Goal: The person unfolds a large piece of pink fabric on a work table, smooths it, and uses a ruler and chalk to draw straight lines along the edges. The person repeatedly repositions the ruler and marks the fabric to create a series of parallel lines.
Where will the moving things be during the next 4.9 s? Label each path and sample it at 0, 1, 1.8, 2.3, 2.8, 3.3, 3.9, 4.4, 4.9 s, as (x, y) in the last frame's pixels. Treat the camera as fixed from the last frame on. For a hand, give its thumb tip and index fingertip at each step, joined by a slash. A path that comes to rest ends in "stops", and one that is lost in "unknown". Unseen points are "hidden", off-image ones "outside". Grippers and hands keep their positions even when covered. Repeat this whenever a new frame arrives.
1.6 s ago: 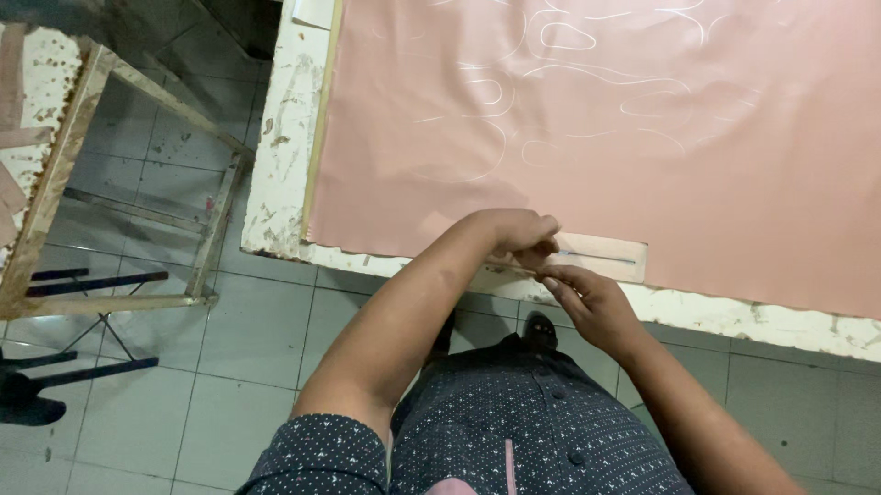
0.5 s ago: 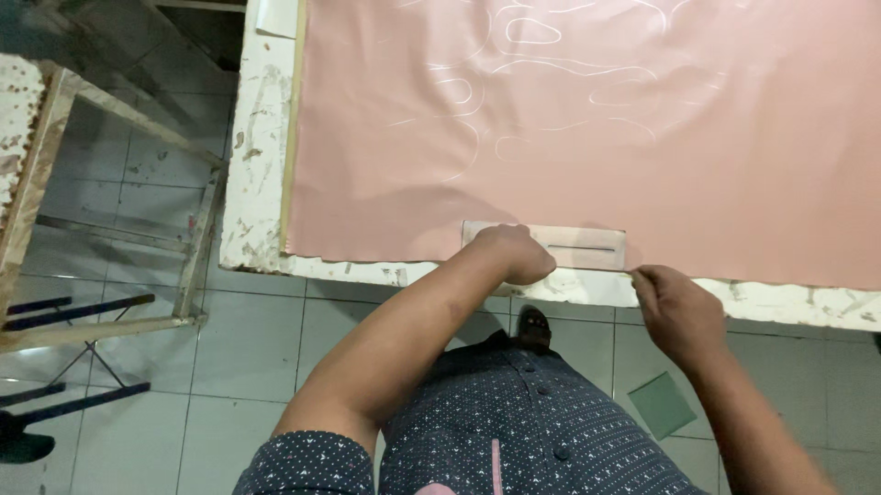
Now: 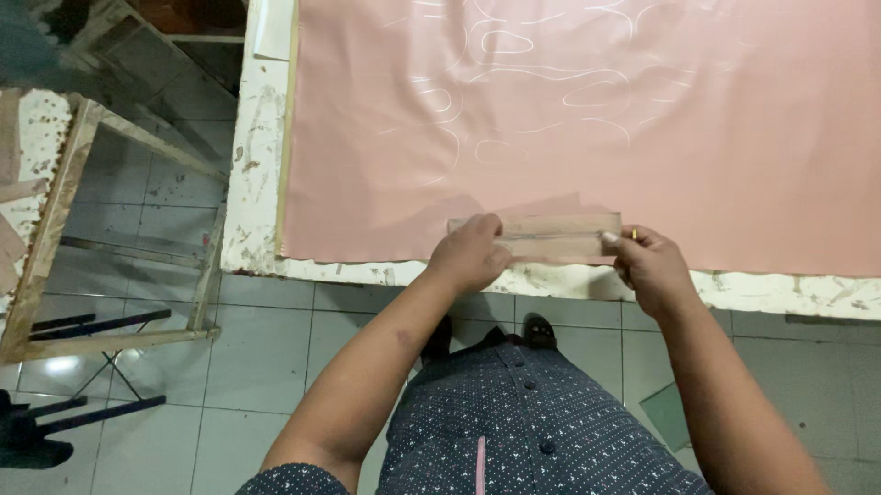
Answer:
rectangular cardboard ruler template with slot: (535, 238) (534, 204) (528, 211) (525, 216) stops
thin gold marking pen: (633, 234) (635, 208) hidden hidden hidden hidden hidden hidden hidden
left hand: (501, 247)/(494, 233) (440, 221)/(451, 201) (442, 235)/(449, 212) (438, 243)/(448, 217) (437, 245)/(448, 218) (438, 239)/(447, 217) (439, 235)/(449, 218) (443, 236)/(433, 216) (448, 237)/(439, 220)
right hand: (611, 234)/(607, 236) (599, 209)/(615, 209) (610, 234)/(612, 211) (608, 239)/(608, 202) (610, 243)/(609, 207) stops

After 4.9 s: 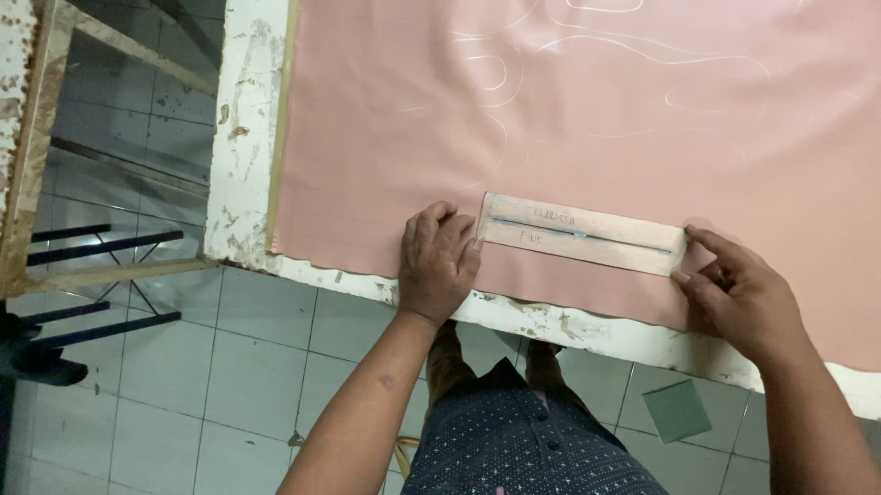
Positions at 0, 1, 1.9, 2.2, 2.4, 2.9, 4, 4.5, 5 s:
rectangular cardboard ruler template with slot: (581, 234) (578, 235) (574, 235) (571, 232) (566, 224) (565, 223) (576, 225) stops
thin gold marking pen: hidden hidden hidden hidden hidden hidden hidden (493, 183) (659, 209)
left hand: (477, 244)/(469, 222) (479, 243)/(480, 224) (477, 244)/(479, 224) (478, 240)/(478, 224) (504, 238)/(510, 231) (604, 276)/(606, 234) (598, 289)/(599, 244) (595, 285)/(596, 242) (598, 286)/(620, 236)
right hand: (683, 278)/(695, 231) (685, 276)/(698, 228) (681, 281)/(692, 237) (676, 276)/(690, 234) (674, 272)/(686, 226) (674, 269)/(685, 222) (475, 206)/(482, 202) (500, 176)/(502, 173) (676, 210)/(676, 200)

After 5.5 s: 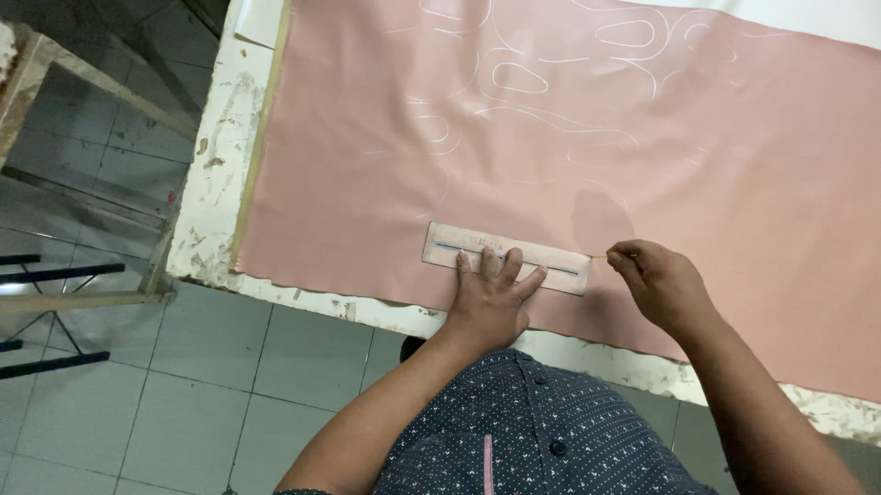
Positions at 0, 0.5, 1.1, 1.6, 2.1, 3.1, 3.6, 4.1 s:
rectangular cardboard ruler template with slot: (507, 258) (507, 258) (507, 258) (507, 258) (507, 258) (507, 258) (508, 248) (685, 237)
thin gold marking pen: (602, 257) (600, 286) (593, 274) hidden hidden hidden hidden hidden
left hand: (524, 316)/(541, 268) (520, 305)/(533, 267) (517, 317)/(520, 276) (509, 316)/(516, 279) (506, 316)/(512, 282) (506, 317)/(508, 276) (499, 311)/(493, 287) (474, 289)/(465, 278)
right hand: (613, 259)/(615, 253) (607, 292)/(610, 286) (600, 279)/(604, 272) (506, 256)/(509, 250) (468, 258)/(463, 247) (566, 281)/(593, 257) (561, 287)/(591, 252) (687, 307)/(709, 304)

